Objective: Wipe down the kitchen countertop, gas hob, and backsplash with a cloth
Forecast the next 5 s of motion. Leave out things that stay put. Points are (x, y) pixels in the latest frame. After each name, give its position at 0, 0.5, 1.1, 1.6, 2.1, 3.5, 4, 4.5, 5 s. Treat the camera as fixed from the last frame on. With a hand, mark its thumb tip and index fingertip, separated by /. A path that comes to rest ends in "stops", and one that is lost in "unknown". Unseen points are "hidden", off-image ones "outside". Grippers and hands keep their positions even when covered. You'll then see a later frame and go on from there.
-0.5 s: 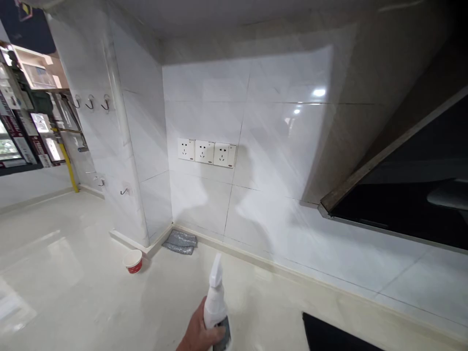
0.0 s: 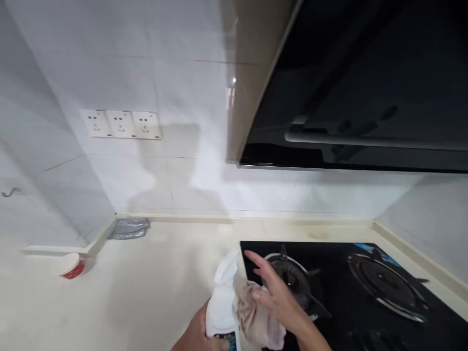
white spray bottle: (223, 307) (349, 282) (394, 251) (364, 236) (359, 229) (376, 238) (374, 239) (373, 237) (369, 238)
pale pink cloth: (257, 316) (307, 289) hidden hidden hidden hidden hidden hidden hidden
left hand: (234, 349)/(235, 309) (336, 309)/(308, 280) unknown
right hand: (256, 291)/(251, 258) (330, 263)/(326, 259) (368, 222)/(358, 224) (339, 210)/(338, 213) (341, 211)/(339, 212) (356, 218)/(354, 223) (350, 219)/(349, 224) (349, 216)/(347, 222) (342, 217)/(339, 222)

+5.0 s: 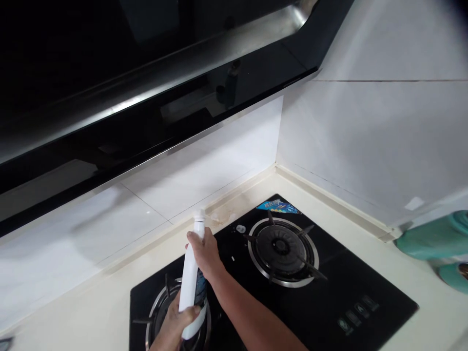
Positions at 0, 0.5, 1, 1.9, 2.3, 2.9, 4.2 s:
white spray bottle: (192, 278) (189, 288) (201, 274) (192, 275) (193, 272) (195, 268) (195, 283)
left hand: (199, 306)/(199, 292) (193, 318)/(198, 301) (208, 300)/(206, 291) (202, 302)/(194, 286) (203, 301)/(198, 287) (206, 295)/(198, 285) (207, 318)/(208, 306)

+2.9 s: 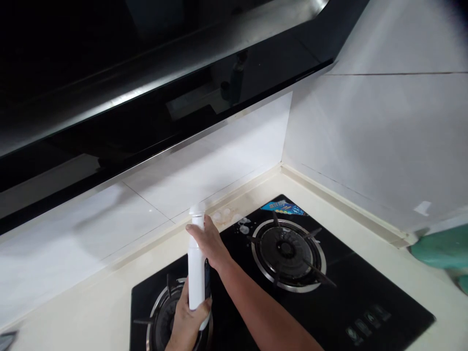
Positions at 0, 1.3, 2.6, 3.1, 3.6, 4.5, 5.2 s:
white spray bottle: (197, 271) (199, 287) outside outside outside outside outside
left hand: (208, 297)/(200, 286) (209, 322)/(210, 308) outside outside outside outside outside
right hand: (188, 226)/(193, 224) (191, 239)/(197, 233) outside unknown

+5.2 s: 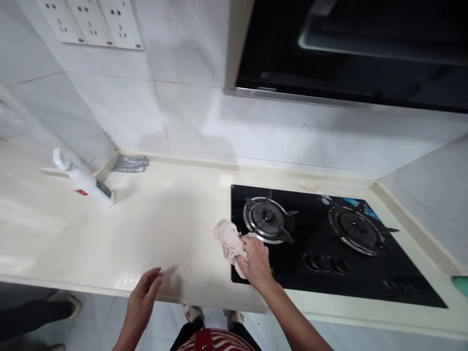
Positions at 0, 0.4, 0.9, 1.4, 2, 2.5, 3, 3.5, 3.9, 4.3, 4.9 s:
pale pink cloth: (234, 244) (262, 252) (302, 250) (305, 221) (339, 248) (333, 284) (338, 271) (315, 256) (308, 229) (305, 220) (297, 243)
left hand: (161, 277)/(160, 271) (218, 274)/(212, 267) (242, 282)/(228, 272) unknown
right hand: (239, 257)/(235, 247) (275, 264)/(273, 256) (325, 243)/(321, 243) (314, 230)/(310, 225) (364, 262)/(358, 256) (349, 310)/(342, 300) (361, 272)/(357, 257) (332, 253)/(321, 244) (323, 225)/(317, 223) (298, 214)/(298, 207) (288, 265)/(281, 252)

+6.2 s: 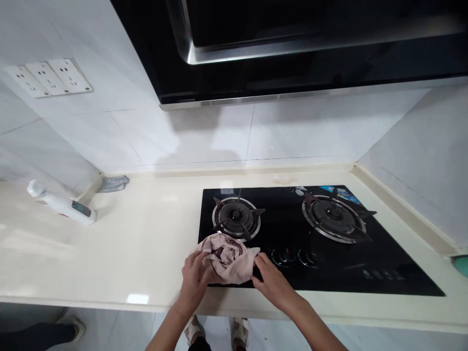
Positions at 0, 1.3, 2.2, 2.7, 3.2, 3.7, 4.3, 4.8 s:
pale pink cloth: (228, 258) (322, 248) (279, 229) (252, 268) (210, 244) (195, 291) (172, 247) (195, 218)
left hand: (206, 266)/(207, 254) (190, 259)/(189, 252) (191, 261)/(190, 253) (191, 261)/(190, 254) (186, 262)/(184, 253) (170, 261)/(174, 256) (168, 241)/(178, 234) (202, 228)/(199, 214)
right hand: (257, 275)/(250, 266) (319, 237)/(327, 234) (272, 235)/(266, 223) (245, 285)/(236, 267) (193, 258)/(193, 240) (193, 295)/(191, 282) (166, 262)/(167, 235) (245, 304)/(251, 298)

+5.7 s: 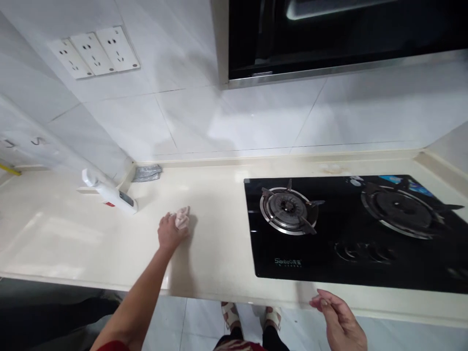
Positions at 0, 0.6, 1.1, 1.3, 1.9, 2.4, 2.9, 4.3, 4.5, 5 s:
pale pink cloth: (181, 219) (257, 267) (310, 257) (355, 267) (425, 305) (432, 256) (371, 237) (451, 257) (402, 277) (363, 286)
left hand: (185, 229)/(178, 217) (263, 272)/(259, 262) (326, 271)/(318, 249) (371, 281)/(361, 260) (466, 317)/(435, 295) (369, 285)/(344, 267) (310, 282)/(290, 273) (293, 293)/(276, 283) (304, 291)/(283, 282) (304, 282)/(285, 273)
right hand: (321, 298)/(318, 293) (372, 306)/(364, 303) outside/(449, 330) outside (423, 317)/(408, 279) (435, 254)/(421, 238) (372, 236)/(363, 221) (443, 266)/(441, 252) (391, 288)/(384, 272) (356, 300)/(351, 287)

